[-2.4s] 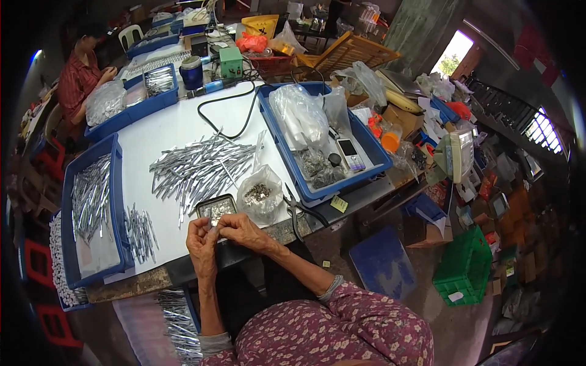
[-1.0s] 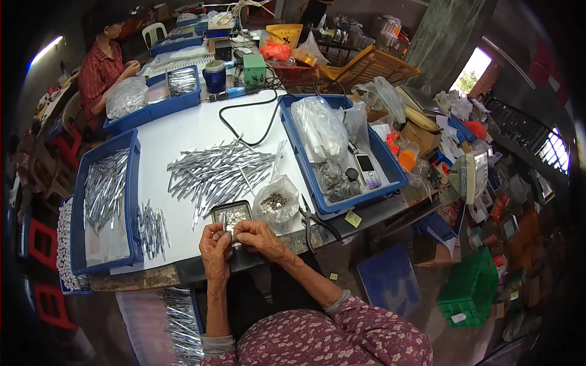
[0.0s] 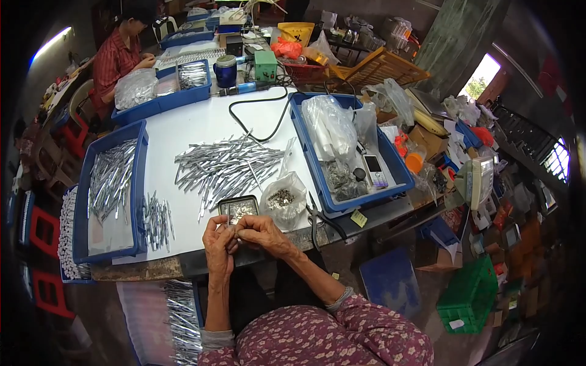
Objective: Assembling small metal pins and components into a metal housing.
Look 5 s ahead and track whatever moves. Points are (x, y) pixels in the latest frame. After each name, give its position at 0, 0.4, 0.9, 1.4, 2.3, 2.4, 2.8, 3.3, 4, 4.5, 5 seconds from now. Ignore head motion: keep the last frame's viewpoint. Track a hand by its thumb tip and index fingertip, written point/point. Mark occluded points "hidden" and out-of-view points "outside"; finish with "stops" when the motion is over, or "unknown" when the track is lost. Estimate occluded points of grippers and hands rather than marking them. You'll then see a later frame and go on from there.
thin silver metal strip: (229, 220) (229, 220) (232, 220) (233, 225) (238, 225) (238, 225) (237, 222) (240, 224) (244, 224) stops
left hand: (230, 227)/(227, 219) (231, 229)/(228, 221) (232, 228)/(230, 221) (229, 230)/(229, 224) (234, 230)/(235, 228) (233, 230)/(235, 228) (234, 230)/(235, 229) (239, 230)/(236, 227) (242, 233)/(240, 231) stops
right hand: (241, 232)/(238, 236) (239, 233)/(237, 237) (239, 233)/(237, 238) (242, 232)/(240, 236) (243, 226)/(243, 228) (243, 226)/(242, 228) (243, 225)/(243, 228) (246, 225)/(246, 227) stops

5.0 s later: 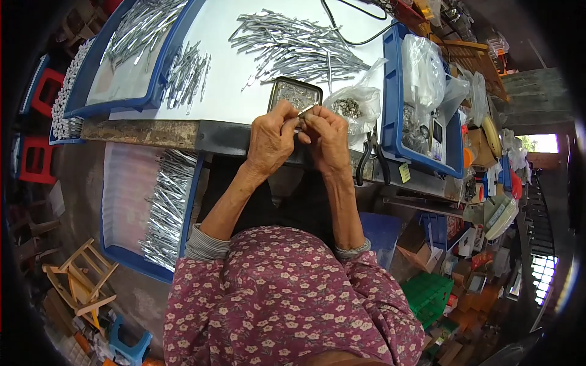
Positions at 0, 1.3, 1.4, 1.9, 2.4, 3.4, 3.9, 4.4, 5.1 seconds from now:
thin silver metal strip: (305, 111) (297, 115) (294, 114) (299, 113) (299, 110) (300, 118) (301, 116) (293, 109) (291, 111)
right hand: (308, 114)/(303, 118) (343, 108)/(343, 107) (344, 106)/(343, 107) (342, 106)/(346, 108) (344, 108)/(349, 107) (306, 119)/(309, 116) (308, 114)/(309, 111) (300, 112)/(303, 106) (299, 113)/(301, 107)

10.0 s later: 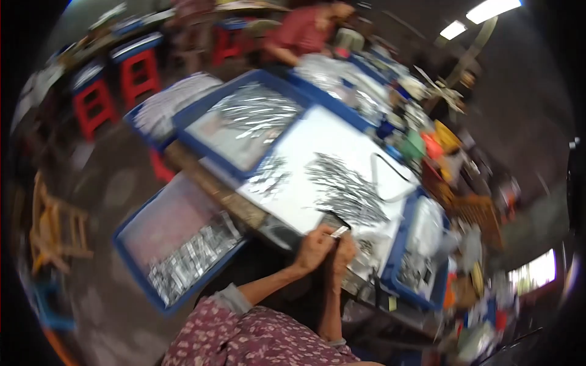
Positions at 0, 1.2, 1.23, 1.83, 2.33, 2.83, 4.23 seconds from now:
thin silver metal strip: (338, 232) (335, 238) (334, 239) (334, 239) (333, 241) (336, 243) (338, 247)
left hand: (331, 238)/(333, 235) (334, 240)/(336, 239) (335, 239)/(336, 239) (336, 242)/(337, 240) (335, 242)/(335, 242) (341, 244)/(340, 242) (342, 248)/(341, 248)
right hand: (343, 236)/(337, 243) (341, 239)/(339, 240) (340, 239)/(338, 240) (346, 235)/(341, 246) (345, 237)/(340, 246) (347, 239)/(341, 245) (351, 242)/(345, 253)

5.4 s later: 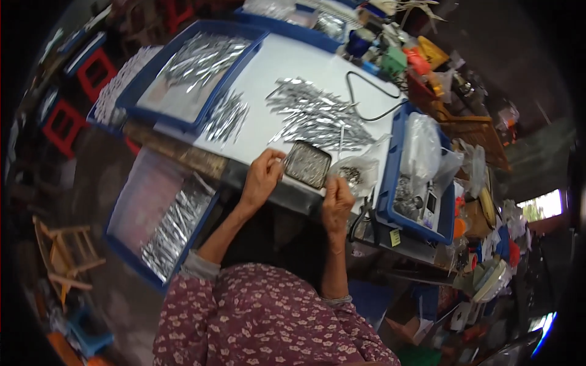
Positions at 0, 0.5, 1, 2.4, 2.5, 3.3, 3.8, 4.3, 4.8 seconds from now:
thin silver metal strip: (283, 160) (245, 129) hidden (265, 130) (270, 129) (268, 140) stops
left hand: (278, 165)/(282, 161) (235, 135)/(238, 130) (224, 119)/(227, 113) (256, 143)/(260, 129) (259, 143)/(263, 128) (302, 192)/(307, 184) (308, 193)/(311, 189) (291, 177)/(293, 171) (290, 177)/(292, 171)
right hand: (332, 180)/(332, 188) (350, 195)/(346, 204) (346, 195)/(344, 202) (328, 195)/(329, 202) (328, 194)/(329, 201) (319, 176)/(314, 178) (322, 182)/(315, 180) (337, 187)/(331, 184) (355, 198)/(354, 193)

